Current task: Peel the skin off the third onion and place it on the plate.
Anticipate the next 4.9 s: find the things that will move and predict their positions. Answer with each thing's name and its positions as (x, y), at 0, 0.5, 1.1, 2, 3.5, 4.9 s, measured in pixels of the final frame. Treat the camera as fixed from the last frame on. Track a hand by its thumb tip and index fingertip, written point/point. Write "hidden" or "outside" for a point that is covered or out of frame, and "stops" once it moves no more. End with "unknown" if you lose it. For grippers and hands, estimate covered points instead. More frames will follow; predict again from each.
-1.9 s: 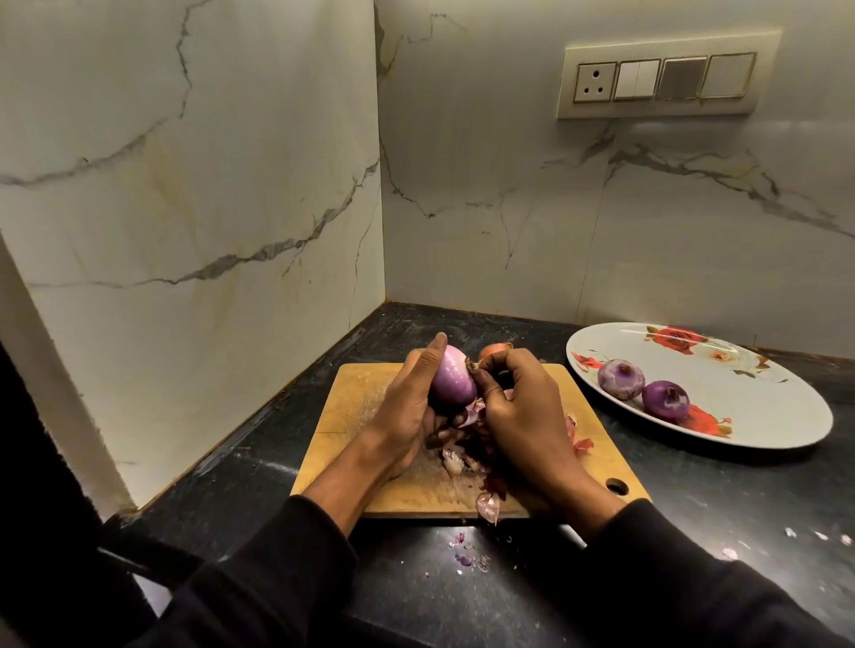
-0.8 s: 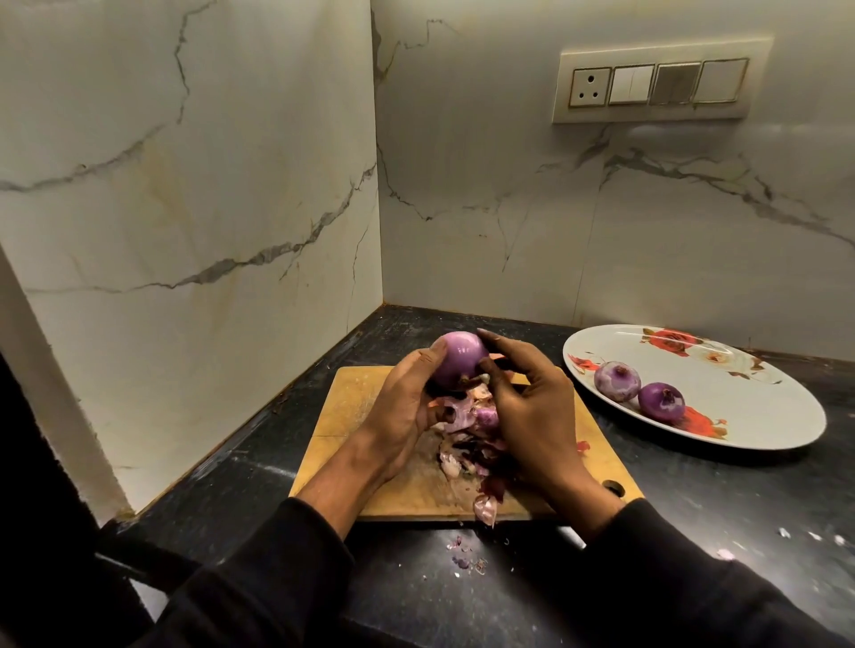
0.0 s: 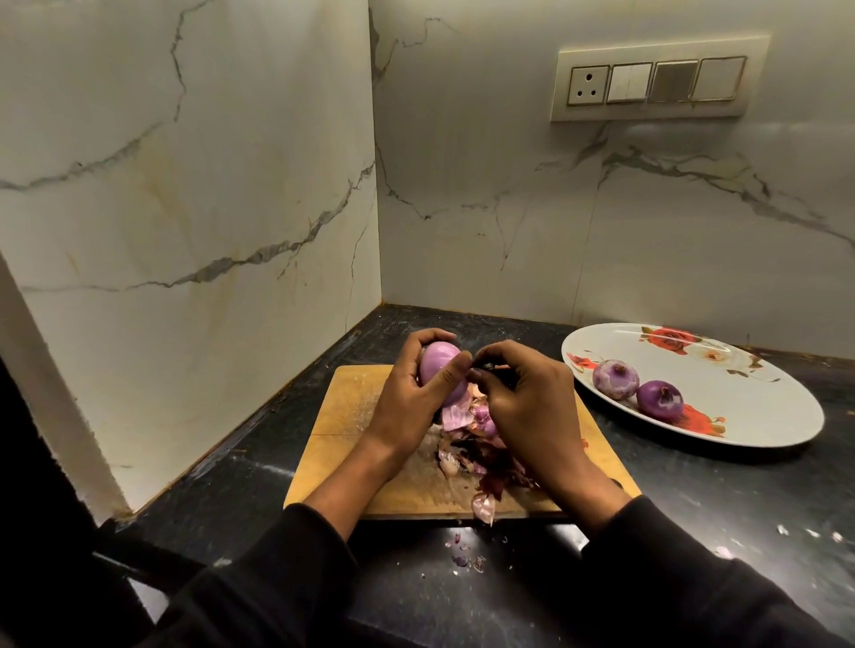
large purple onion: (442, 371) (443, 380) (445, 380) (446, 386) (447, 385) (463, 376)
left hand: (468, 352)/(454, 344) (466, 358)/(456, 353) (437, 333)/(455, 361) (468, 358)/(455, 360) (449, 338)/(458, 363) (459, 356)/(467, 359)
right hand: (477, 373)/(473, 361) (480, 378)/(470, 372) (484, 362)/(476, 354) (475, 379)/(471, 368) (470, 377)/(466, 367) (493, 367)/(490, 360)

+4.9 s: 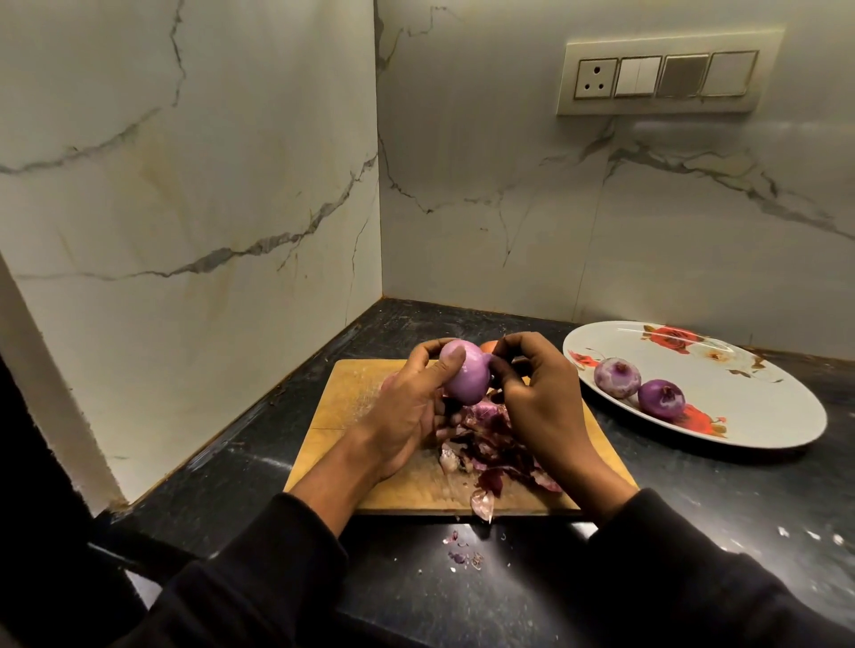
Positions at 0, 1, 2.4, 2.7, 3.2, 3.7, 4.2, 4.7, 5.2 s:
large purple onion: (464, 371) (443, 374) (454, 385) (457, 378) (450, 382) (448, 381) (457, 378) (446, 384) (467, 372)
left hand: (460, 352)/(468, 354) (423, 330)/(468, 367) (446, 334)/(473, 373) (468, 359)/(470, 350) (445, 344)/(468, 394) (446, 336)/(468, 377) (465, 361)/(465, 362) (435, 333)/(467, 386) (459, 352)/(478, 347)
right hand: (494, 363)/(491, 355) (471, 373)/(469, 360) (480, 375)/(477, 365) (490, 373)/(479, 363) (484, 379)/(466, 367) (468, 374)/(465, 349) (486, 369)/(479, 358) (465, 378)/(462, 358) (490, 363)/(485, 352)

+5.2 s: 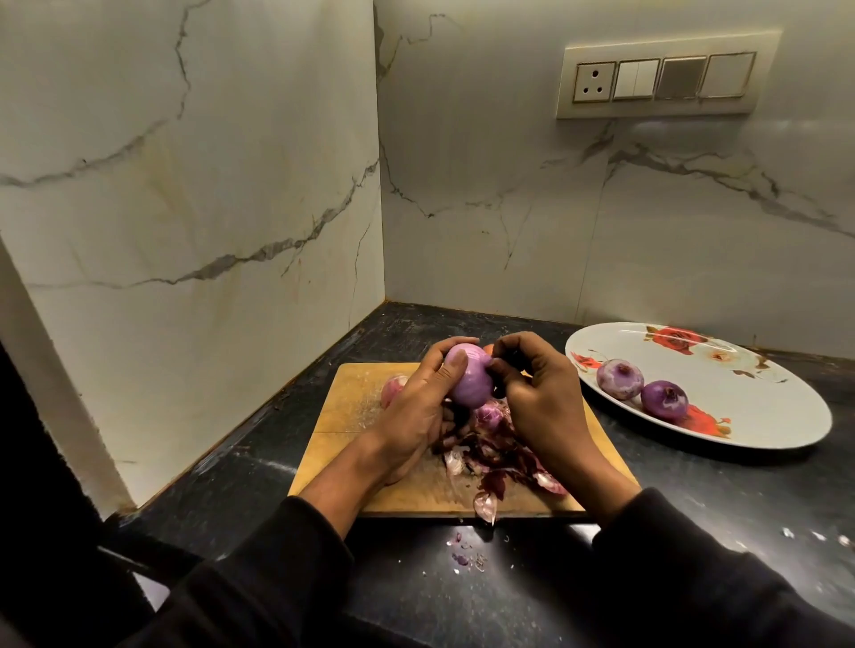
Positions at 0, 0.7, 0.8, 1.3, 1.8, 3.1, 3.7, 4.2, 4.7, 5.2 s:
large purple onion: (469, 375) (464, 380) (467, 377) (457, 380) (451, 385) (446, 381) (470, 377) (472, 373) (469, 374) (461, 368)
left hand: (461, 355)/(480, 351) (467, 358)/(473, 355) (471, 368)/(476, 355) (451, 344)/(470, 373) (454, 340)/(465, 375) (443, 341)/(459, 359) (456, 356)/(468, 353) (488, 381)/(473, 347) (458, 347)/(477, 364) (443, 347)/(476, 363)
right hand: (492, 366)/(486, 355) (489, 368)/(487, 356) (493, 364)/(489, 355) (483, 359)/(479, 353) (467, 369)/(480, 387) (471, 365)/(470, 347) (464, 406)/(478, 339) (478, 398)/(492, 330) (493, 382)/(493, 374) (489, 376)/(487, 391)

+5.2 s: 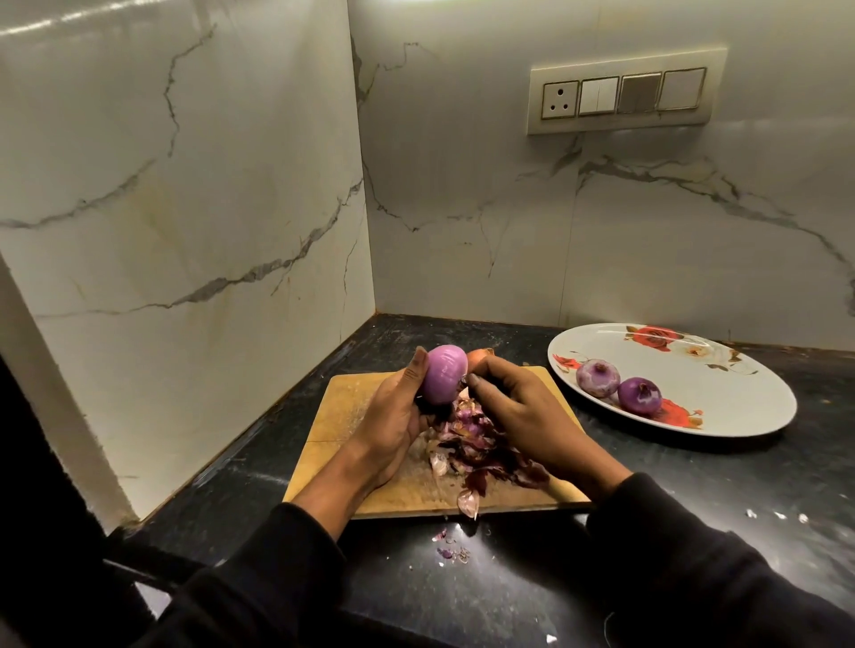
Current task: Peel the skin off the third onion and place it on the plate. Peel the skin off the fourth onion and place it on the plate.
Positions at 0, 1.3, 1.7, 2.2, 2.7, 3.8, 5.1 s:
large purple onion: (442, 374) (447, 383) (422, 362) (436, 372) (466, 379) (698, 363) (687, 390)
left hand: (424, 355)/(457, 369) (438, 357)/(456, 362) (396, 342)/(433, 358) (442, 370)/(435, 348) (472, 405)/(455, 348) (711, 385)/(682, 342) (571, 386)/(557, 347)
right hand: (468, 380)/(468, 394) (481, 391)/(472, 379) (488, 390)/(470, 377) (478, 367)/(472, 342) (478, 396)/(480, 347) (709, 370)/(711, 350) (577, 380)/(574, 359)

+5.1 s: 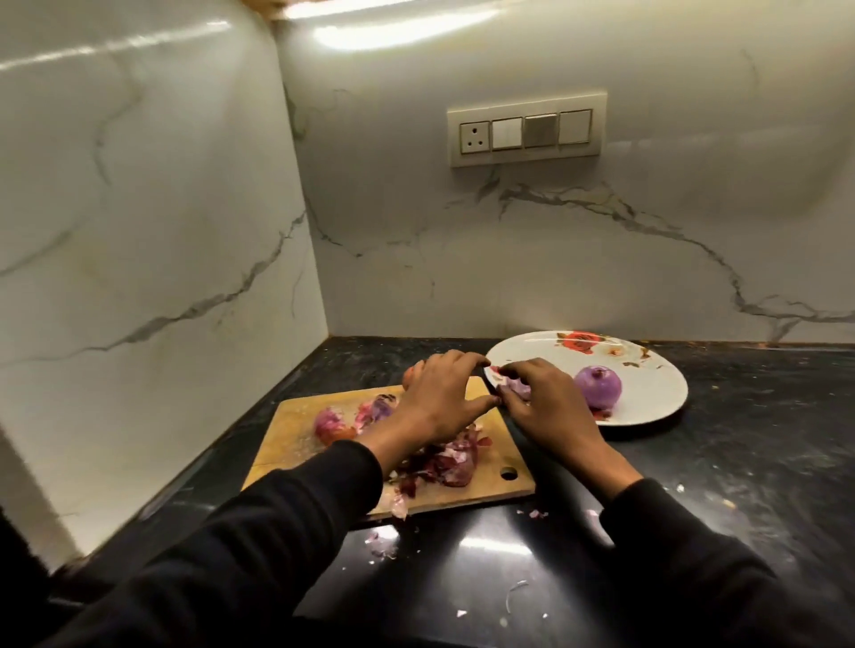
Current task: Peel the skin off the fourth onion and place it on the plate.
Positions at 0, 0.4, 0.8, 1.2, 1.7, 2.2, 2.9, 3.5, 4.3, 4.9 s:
small orange-brown onion: (418, 378) (418, 378) (418, 376) (418, 362) (412, 389) (403, 395) (392, 393) (399, 390) stops
left hand: (493, 393)/(483, 358) (426, 387)/(408, 357) (424, 388)/(414, 363) (426, 371)/(416, 340) (414, 383)/(415, 359) (405, 383)/(412, 372) (379, 375)/(402, 370) (408, 401)/(397, 367) (404, 402)/(400, 371) (398, 395)/(402, 371)
right hand: (498, 387)/(497, 368) (429, 387)/(434, 368) (425, 375)/(424, 362) (429, 352)/(428, 345) (434, 384)/(433, 388) (425, 392)/(418, 397) (412, 403)/(407, 375) (419, 382)/(415, 374) stops

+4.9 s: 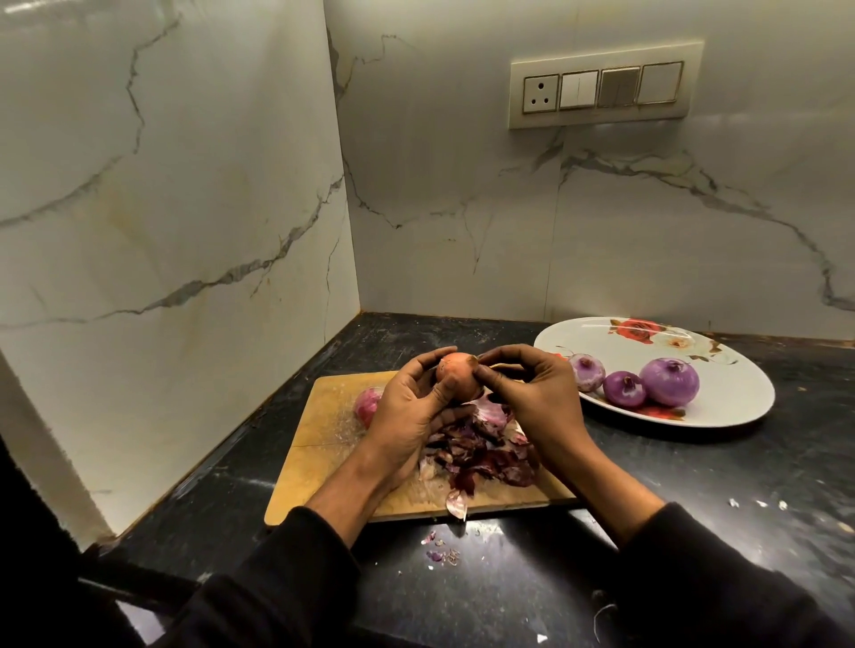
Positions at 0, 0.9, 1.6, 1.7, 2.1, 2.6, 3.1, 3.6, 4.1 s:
small orange-brown onion: (458, 377) (456, 378) (462, 379) (462, 379) (461, 380) (459, 376) (448, 376) (456, 370) (447, 363)
left hand: (456, 380)/(455, 353) (470, 397)/(450, 360) (454, 375)/(461, 356) (453, 376)/(462, 358) (462, 378)/(464, 349) (445, 360)/(455, 352) (441, 359)/(449, 358) (449, 365)/(455, 347) (433, 356)/(442, 344)
right hand: (475, 371)/(479, 362) (478, 372)/(479, 361) (493, 385)/(481, 369) (492, 384)/(481, 368) (496, 368)/(490, 360) (502, 359)/(484, 349) (470, 375)/(468, 363) (488, 358)/(485, 357) (487, 373)/(482, 355)

